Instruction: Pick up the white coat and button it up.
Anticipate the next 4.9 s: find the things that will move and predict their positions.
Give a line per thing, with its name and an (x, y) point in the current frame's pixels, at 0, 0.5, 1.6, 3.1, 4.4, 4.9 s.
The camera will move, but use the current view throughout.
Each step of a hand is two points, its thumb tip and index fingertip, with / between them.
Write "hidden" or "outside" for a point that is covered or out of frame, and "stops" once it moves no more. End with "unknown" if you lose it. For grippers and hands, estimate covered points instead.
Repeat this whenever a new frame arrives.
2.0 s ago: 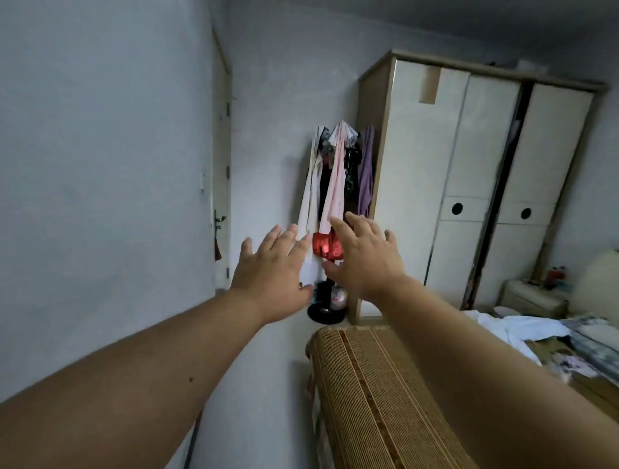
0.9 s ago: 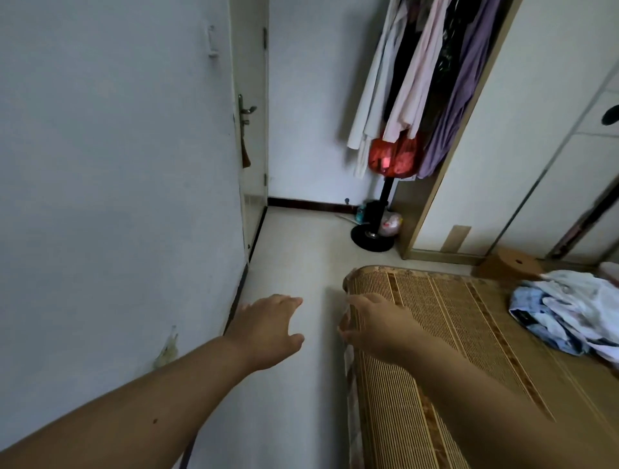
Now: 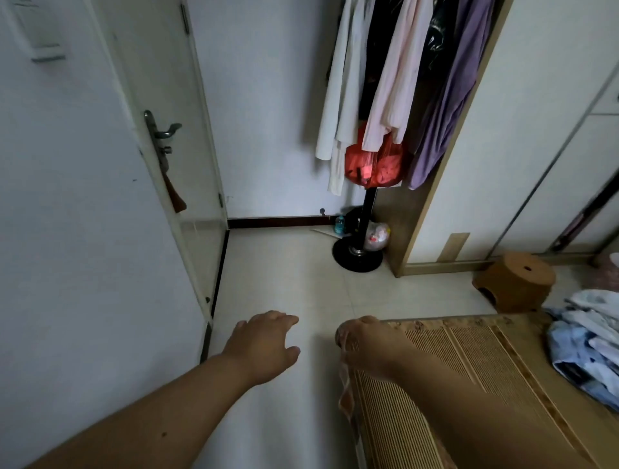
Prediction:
white hooded coat: (604, 317) (604, 317) (604, 317) (604, 317) outside outside
left hand: (300, 344)/(297, 310) (301, 234)/(301, 214) (417, 173)/(425, 166) outside outside outside
right hand: (339, 350)/(339, 321) (328, 243)/(332, 229) (419, 187)/(427, 181) outside outside outside

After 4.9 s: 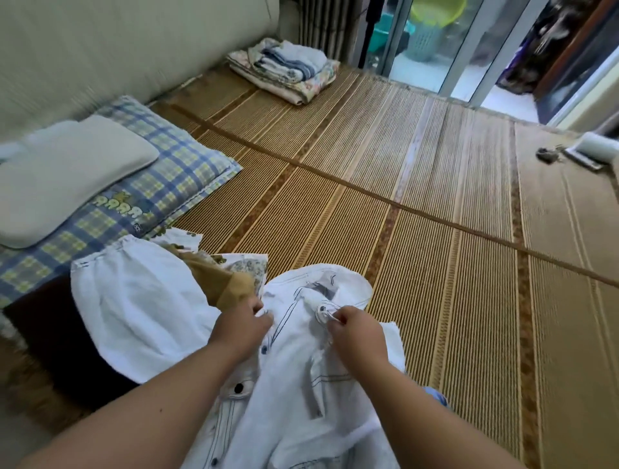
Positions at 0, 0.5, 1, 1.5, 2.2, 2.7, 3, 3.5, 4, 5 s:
white hooded coat: (285, 382) (375, 452) hidden hidden hidden outside outside outside outside outside
left hand: (272, 307)/(267, 310) (430, 210)/(424, 230) unknown
right hand: (331, 318)/(334, 330) outside unknown

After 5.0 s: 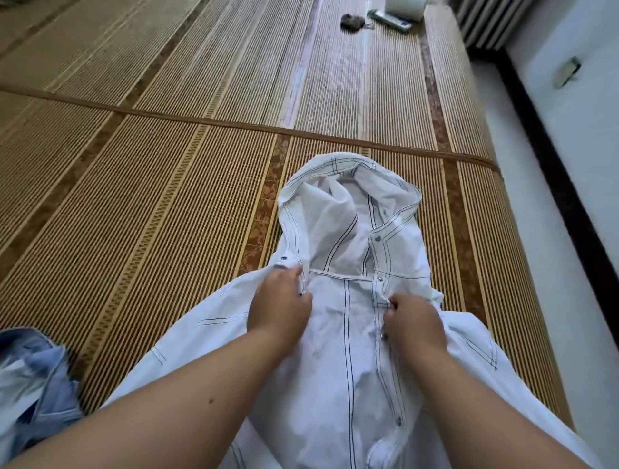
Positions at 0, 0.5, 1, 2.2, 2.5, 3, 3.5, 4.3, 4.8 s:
white hooded coat: (339, 387) (343, 401) (337, 431) outside outside outside (342, 462) (331, 459) (323, 414)
left hand: (302, 289)/(298, 264) (345, 308)/(367, 268) (277, 372)/(265, 354) (170, 349)/(183, 330) (287, 460)/(270, 446) outside outside (325, 363)/(332, 332) (329, 291)/(338, 266)
right hand: (396, 308)/(390, 305) (348, 342)/(339, 329) (283, 431)/(300, 384) outside (304, 445)/(293, 420) (348, 405)/(348, 430) outside/(398, 465) (375, 449)/(364, 425) (353, 258)/(340, 231)

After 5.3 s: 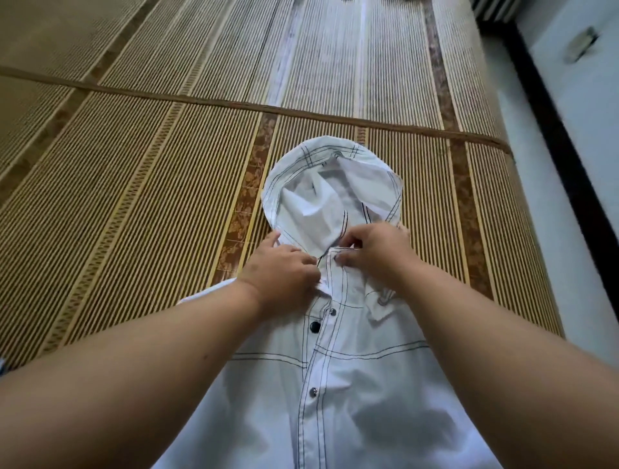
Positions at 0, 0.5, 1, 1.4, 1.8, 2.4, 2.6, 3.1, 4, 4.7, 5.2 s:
white hooded coat: (314, 406) (315, 399) (319, 401) (319, 403) (317, 400) (318, 401) (320, 401) (321, 397) (320, 411) (324, 419) (323, 418)
left hand: (323, 283)/(321, 277) (332, 279)/(327, 270) (319, 265)/(312, 258) (323, 264)/(312, 258) (322, 267)/(312, 262) (316, 262)/(315, 262) (317, 261)/(319, 260) (319, 248)/(323, 231) (290, 293)/(292, 302) (314, 309)/(311, 312) (320, 306)/(314, 319)
right hand: (332, 255)/(339, 250) (339, 249)/(347, 254) (330, 260)/(343, 254) (330, 255)/(345, 252) (330, 262)/(343, 252) (315, 285)/(322, 249) (313, 269)/(340, 276) (318, 256)/(325, 242) (320, 309)/(337, 297) (339, 313)/(345, 317) (325, 315)/(328, 316)

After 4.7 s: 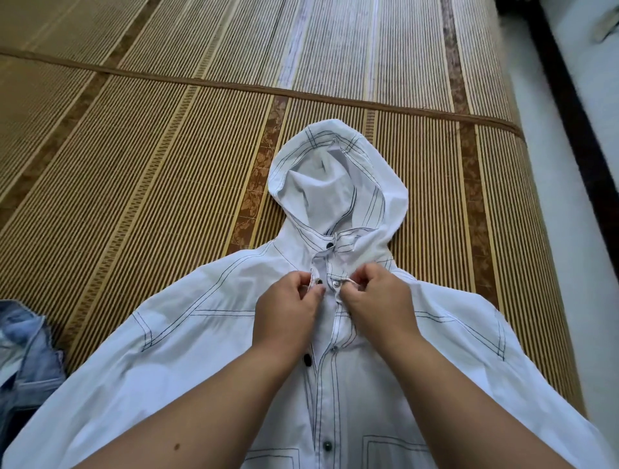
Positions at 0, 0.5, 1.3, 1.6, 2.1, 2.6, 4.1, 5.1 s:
white hooded coat: (327, 377) (327, 376) (328, 375) (327, 374) (326, 373) (326, 375) (326, 412) (330, 409)
left hand: (320, 280)/(317, 283) (326, 277)/(320, 290) (325, 282)/(328, 276) (325, 280)/(329, 282) (329, 288)/(328, 275) (303, 350)/(318, 323) (320, 380)/(325, 383) (330, 375)/(334, 388)
right hand: (344, 285)/(349, 288) (331, 285)/(333, 287) (331, 280)/(328, 290) (334, 281)/(338, 301) (344, 263)/(344, 273) (370, 242)/(364, 228) (333, 376)/(333, 370) (341, 382)/(335, 360)

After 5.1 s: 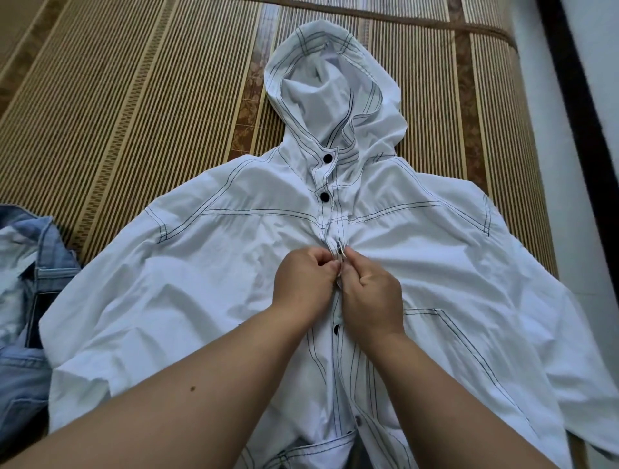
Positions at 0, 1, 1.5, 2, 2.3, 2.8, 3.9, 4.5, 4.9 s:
white hooded coat: (338, 285) (339, 285) (336, 283) (340, 283) (340, 286) (330, 299) (332, 310) stops
left hand: (336, 257)/(341, 267) (330, 250)/(329, 268) (321, 256)/(324, 266) (330, 252)/(321, 249) (345, 314)/(324, 310) (309, 328)/(293, 341) (332, 344)/(335, 359) (328, 348)/(332, 375) (334, 348)/(340, 362)
right hand: (347, 261)/(340, 247) (344, 256)/(336, 250) (336, 258)/(331, 261) (387, 269)/(391, 255) (349, 317)/(358, 332) (342, 329)/(338, 346) (341, 344)/(335, 347) (340, 354)/(334, 350) (340, 354)/(332, 351)

